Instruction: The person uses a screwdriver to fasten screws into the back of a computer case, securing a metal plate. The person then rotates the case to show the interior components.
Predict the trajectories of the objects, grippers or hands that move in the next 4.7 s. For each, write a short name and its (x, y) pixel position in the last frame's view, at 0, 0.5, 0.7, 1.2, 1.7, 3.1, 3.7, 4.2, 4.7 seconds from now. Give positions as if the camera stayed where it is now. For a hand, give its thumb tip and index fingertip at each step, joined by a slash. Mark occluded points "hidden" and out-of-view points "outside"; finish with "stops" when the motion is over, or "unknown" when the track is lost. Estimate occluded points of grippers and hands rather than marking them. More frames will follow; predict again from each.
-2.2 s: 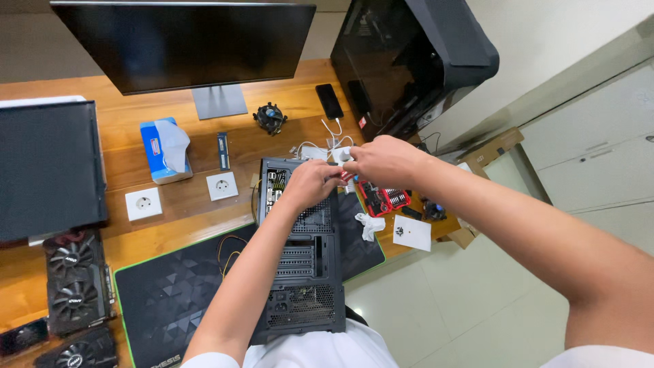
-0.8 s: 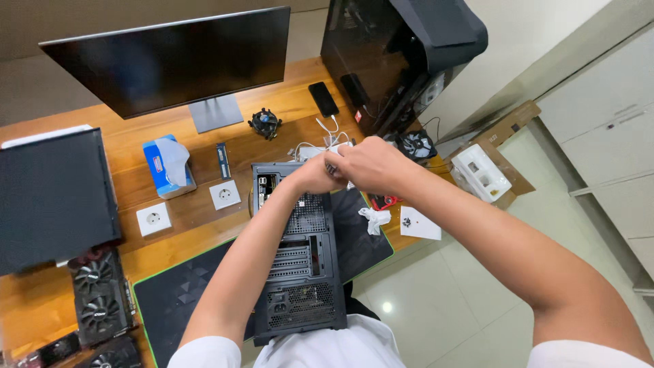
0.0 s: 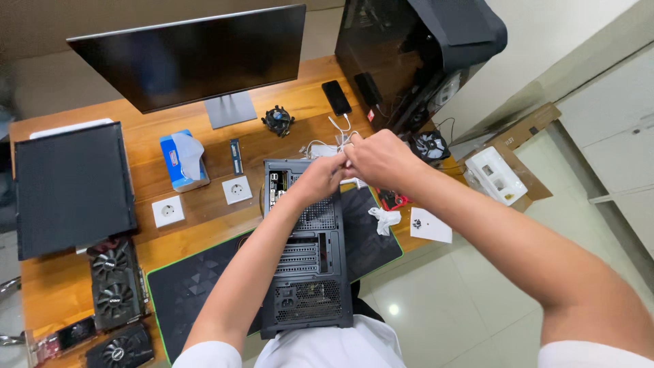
red-handled screwdriver: (346, 164) (340, 171) (343, 174) (335, 173) (348, 173) (345, 174) (346, 178) (339, 177) (335, 177)
left hand: (348, 172)/(348, 169) (285, 205)/(284, 182) (290, 219)/(285, 197) (286, 220)/(287, 205) (286, 219)/(287, 207) stops
right hand: (346, 170)/(356, 155) (355, 172)/(353, 171) (353, 174)/(362, 172) (350, 170)/(348, 166) (352, 183)/(352, 168) (354, 179)/(350, 168) (350, 190)/(354, 172) (340, 174)/(361, 179) (353, 173)/(358, 172)

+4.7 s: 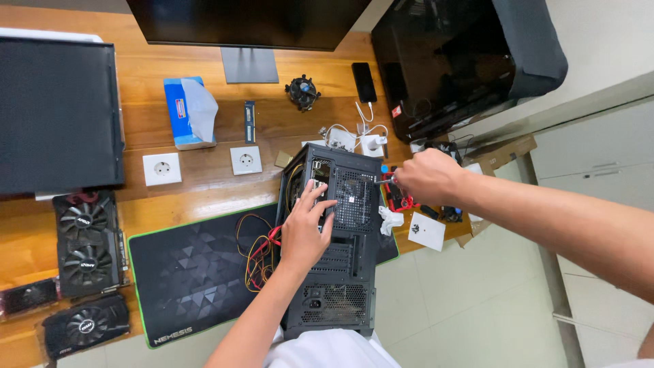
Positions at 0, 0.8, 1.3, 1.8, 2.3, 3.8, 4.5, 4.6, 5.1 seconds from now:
black computer case with perforated rear panel: (330, 242) (329, 242) (328, 243) (329, 244) (328, 245) (330, 245) (342, 249) (346, 248) (344, 240)
red-handled screwdriver: (389, 180) (390, 180) (387, 181) (386, 180) (391, 178) hidden (392, 173) (404, 172) (419, 274)
right hand: (412, 181)/(416, 181) (402, 183)/(415, 188) (406, 185)/(411, 187) (412, 177)/(404, 174) (399, 182)/(408, 186) (395, 186)/(401, 174) (399, 180)/(406, 176) (410, 183)/(404, 168) (409, 264)/(411, 275)

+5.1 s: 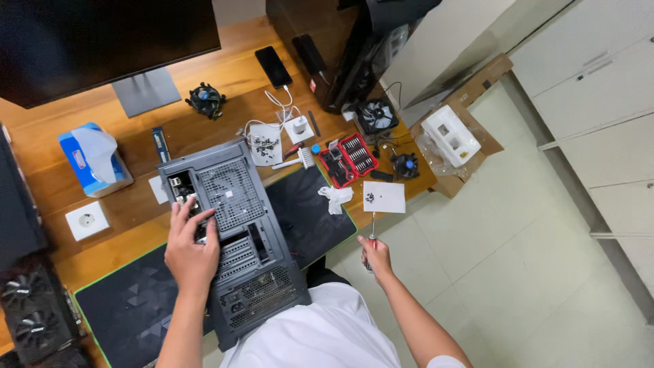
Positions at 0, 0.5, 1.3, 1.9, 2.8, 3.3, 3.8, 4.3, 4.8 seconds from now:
black computer case with perforated rear panel: (232, 241) (239, 237) (235, 235) (231, 236) (220, 252) (223, 248) stops
red-handled screwdriver: (372, 243) (387, 213) (375, 198) (378, 200) (258, 212) (212, 216) (211, 213) (215, 212) (214, 217)
left hand: (213, 221)/(213, 215) (221, 229)/(219, 212) (297, 251)/(306, 244) (293, 255)/(306, 247) (184, 254)/(182, 241) (199, 245)/(198, 234) (199, 246)/(200, 239) stops
right hand: (359, 236)/(364, 247) (374, 213)/(376, 213) (365, 200)/(370, 206) (366, 201)/(368, 203) (240, 229)/(239, 219) (211, 234)/(207, 226) stops

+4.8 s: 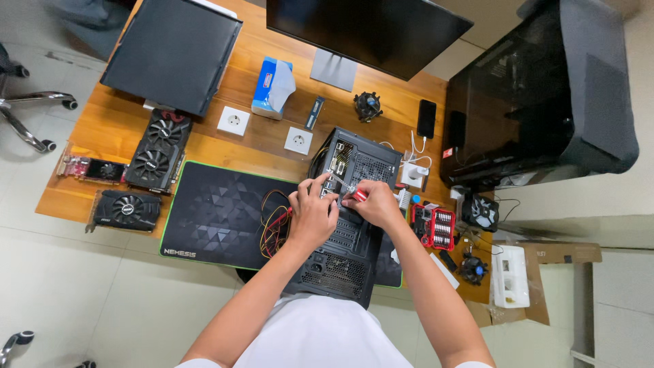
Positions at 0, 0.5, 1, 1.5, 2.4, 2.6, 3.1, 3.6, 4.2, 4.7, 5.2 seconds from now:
red-handled screwdriver: (356, 193) (355, 192) (379, 200) (377, 200) (357, 196) (356, 195) hidden hidden hidden (353, 194) (359, 189)
right hand: (345, 206)/(346, 198) (345, 204)/(347, 197) (384, 208)/(377, 195) (385, 209)/(373, 198) (369, 197)/(370, 207) (365, 197)/(371, 210) (361, 192)/(366, 198) (360, 201)/(363, 201) (365, 194)/(365, 193) (373, 192)/(366, 185) (365, 180)/(389, 183)

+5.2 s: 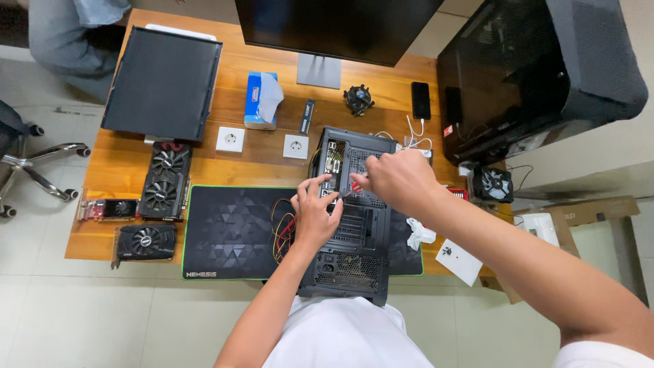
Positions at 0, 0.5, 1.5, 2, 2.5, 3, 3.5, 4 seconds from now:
left hand: (340, 203)/(338, 199) (340, 203)/(338, 200) (342, 203)/(340, 201) (358, 191)/(359, 180) (364, 198)/(361, 191) (359, 191)/(362, 185) (377, 205)/(380, 195) (371, 200)/(372, 187)
right hand: (359, 177)/(384, 175) (353, 197)/(365, 186) (358, 190)/(375, 186) (352, 190)/(362, 171) (366, 182)/(371, 180) (372, 190)/(379, 175) (356, 185)/(372, 179) (372, 191)/(371, 180)

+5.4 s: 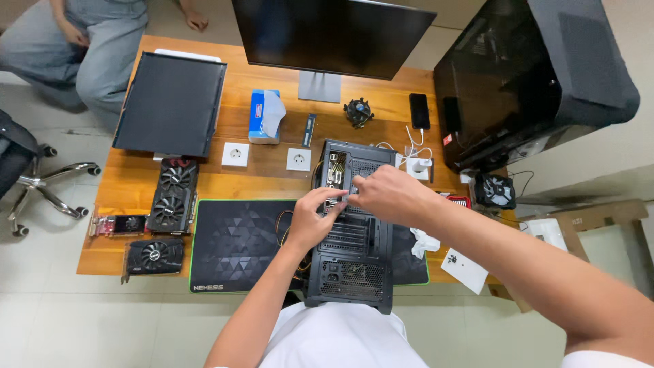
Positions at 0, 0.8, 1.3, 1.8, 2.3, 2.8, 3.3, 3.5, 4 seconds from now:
left hand: (345, 203)/(348, 195) (337, 198)/(346, 192) (337, 216)/(335, 211) stops
right hand: (365, 202)/(361, 199) (358, 207)/(364, 200) (353, 203)/(374, 197) (365, 202)/(371, 205) (359, 205)/(359, 202) (359, 206)/(361, 198) (355, 197)/(372, 211) (367, 204)/(368, 201) (354, 205)/(374, 209)

